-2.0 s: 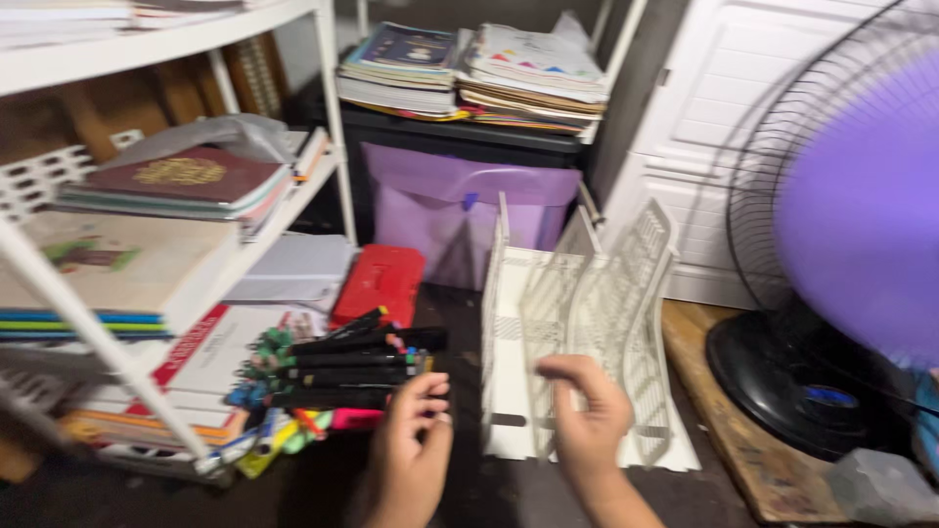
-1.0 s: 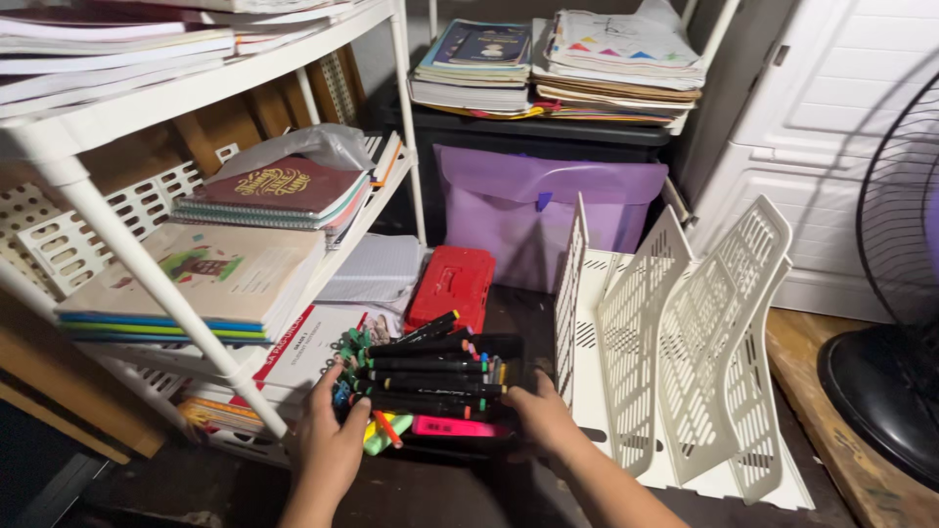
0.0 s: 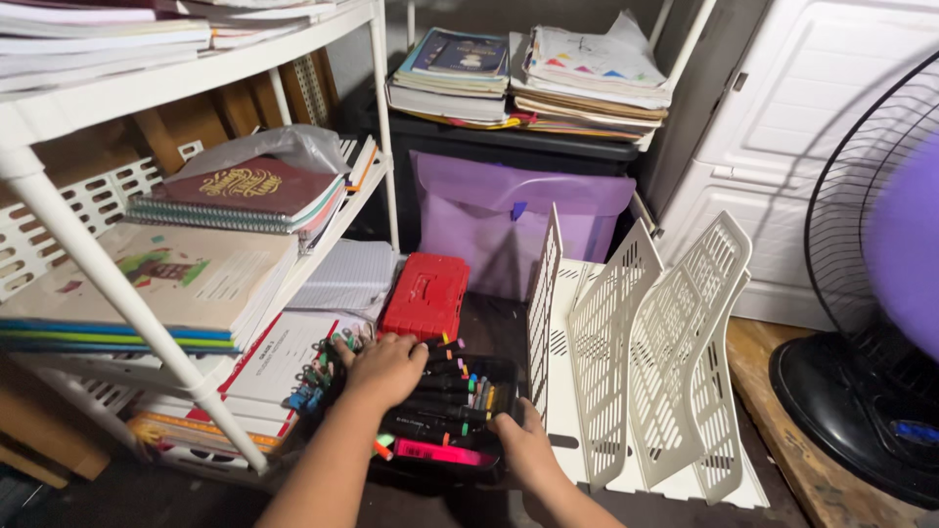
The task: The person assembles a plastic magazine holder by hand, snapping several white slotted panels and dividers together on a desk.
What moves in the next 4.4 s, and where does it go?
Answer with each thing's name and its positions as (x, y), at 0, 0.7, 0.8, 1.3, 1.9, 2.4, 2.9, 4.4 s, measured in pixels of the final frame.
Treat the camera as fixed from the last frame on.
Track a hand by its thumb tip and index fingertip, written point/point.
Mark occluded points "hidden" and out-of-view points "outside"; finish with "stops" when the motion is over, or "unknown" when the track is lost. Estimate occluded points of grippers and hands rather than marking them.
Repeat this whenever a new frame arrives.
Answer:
black tray of markers: (437, 408) (434, 410) (426, 412) (417, 406) (430, 394) (416, 387) stops
small red toolbox: (427, 295) (427, 295) (427, 295) (427, 295) (427, 295) (427, 295) (421, 292) (833, 426)
left hand: (419, 344)/(412, 338) (428, 331)/(434, 322) (394, 351)/(403, 337) (347, 460)/(329, 403) (350, 395)/(306, 361) (417, 324)/(395, 312) (382, 300)/(359, 281) (712, 411)/(695, 351)
right hand: (496, 414)/(516, 402) (504, 399)/(511, 401) (515, 416)/(494, 425) (459, 476)/(459, 480) (499, 437)/(497, 432) (477, 309)/(469, 297) (430, 283)/(441, 295) outside/(856, 437)

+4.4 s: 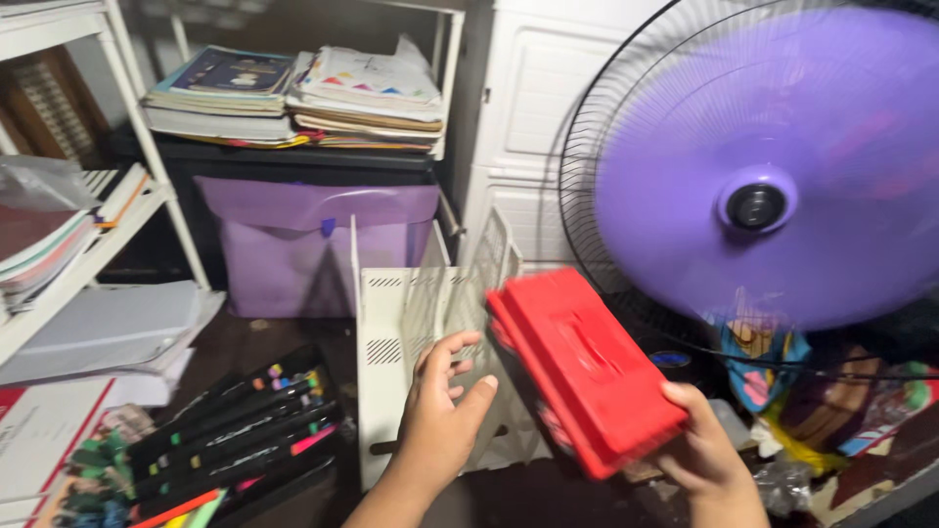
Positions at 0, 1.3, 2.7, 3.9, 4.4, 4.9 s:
black tray of markers: (227, 444) (250, 447) (252, 504) (299, 477) stops
small red toolbox: (584, 370) (558, 320) stops
left hand: (487, 384)/(469, 336) (162, 420)/(155, 399) (263, 438)/(261, 454) (313, 312)/(306, 302) (570, 380)/(566, 339) (340, 339)/(341, 328)
right hand: (667, 383)/(608, 373) (599, 400)/(613, 393) (361, 486)/(374, 472) (560, 376)/(550, 365) (598, 387)/(594, 375) (699, 380)/(695, 373)

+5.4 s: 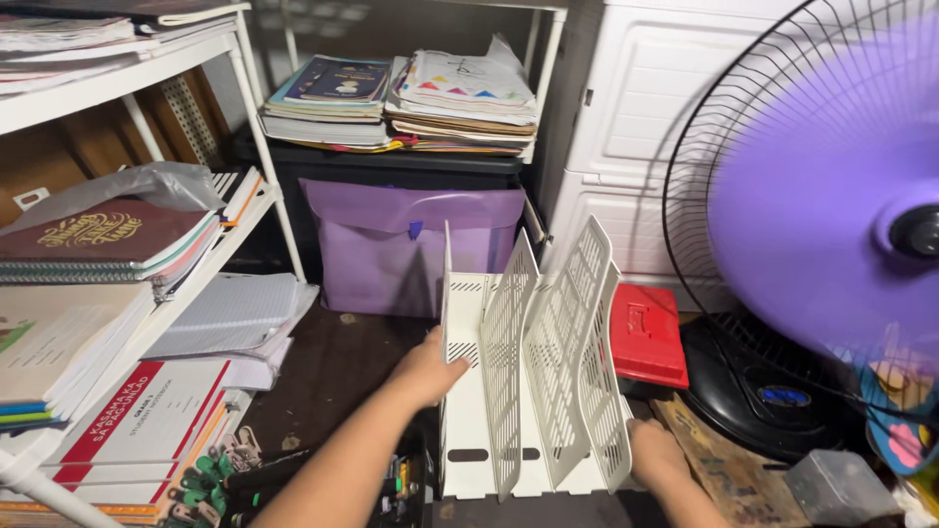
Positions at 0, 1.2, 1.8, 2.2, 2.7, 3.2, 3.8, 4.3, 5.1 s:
black tray of markers: (384, 487) (338, 520) outside stops
white magazine holder with dividers: (531, 367) (506, 370) (490, 378) (464, 382) (411, 360) (391, 373) (389, 358) (388, 365) (414, 373)
flat white slotted panel: (469, 287) (469, 287) (469, 287) (469, 287) (469, 287) (469, 287) (470, 275) (492, 209) (604, 426)
left hand: (467, 360)/(444, 328) (390, 424)/(373, 434) (407, 469)/(406, 471) (383, 497)/(383, 460) (324, 450)/(302, 431) (314, 382)/(306, 370) (356, 369)/(361, 351) (358, 404)/(352, 371) (400, 386)/(397, 340)
right hand: (625, 438)/(629, 430) (593, 508)/(596, 463) (559, 507)/(576, 478) (521, 517)/(539, 484) (475, 498)/(479, 463) (521, 380)/(517, 365) (535, 299)/(526, 279) (571, 235)/(574, 232) (641, 363)/(644, 340)

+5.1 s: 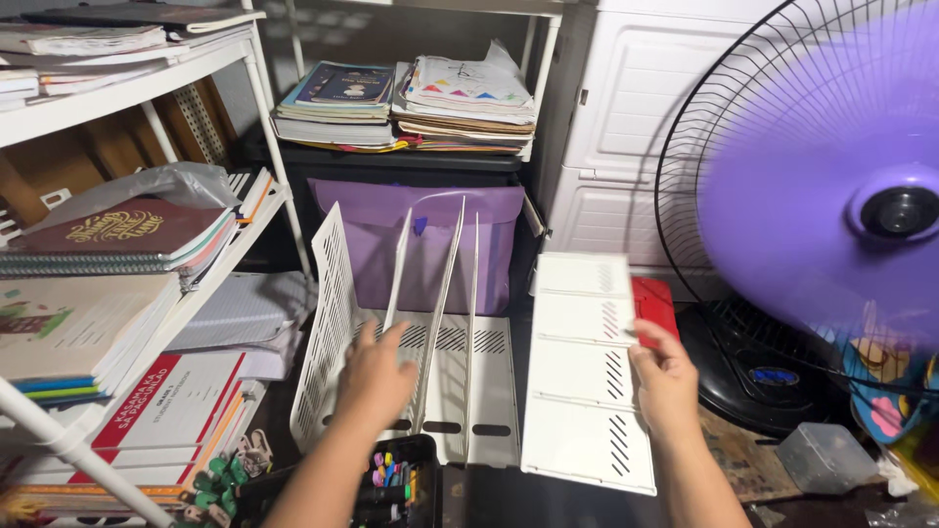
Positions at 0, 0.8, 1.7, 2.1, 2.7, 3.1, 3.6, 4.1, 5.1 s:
white magazine holder with dividers: (418, 352) (383, 360) stops
flat white slotted panel: (587, 370) (504, 368) (413, 422) (399, 440) (412, 438) (426, 447) (433, 444) (430, 449) (454, 429)
left hand: (404, 369)/(401, 327) (402, 366)/(408, 351) (298, 404)/(280, 372) (279, 430)/(273, 409) (301, 437)/(285, 399) (307, 441)/(296, 387) (316, 415)/(315, 374) (329, 414)/(325, 390) (342, 387)/(341, 392)
right hand: (632, 346)/(635, 325) (592, 375)/(602, 339) (521, 435)/(517, 421) (506, 469)/(506, 459) (503, 467)/(512, 452) (524, 473)/(528, 449) (526, 464)/(525, 449) (510, 463)/(517, 449) (557, 429)/(552, 417)

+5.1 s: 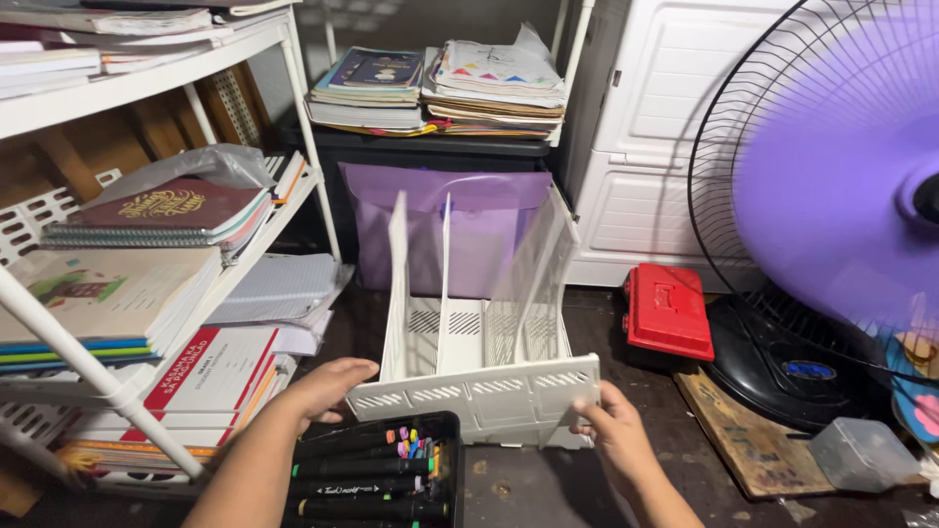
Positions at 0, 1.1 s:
flat white slotted panel: (477, 403) (671, 329)
left hand: (370, 358)/(368, 365) (391, 409)/(374, 408)
right hand: (580, 406)/(574, 395) (609, 420)/(602, 413)

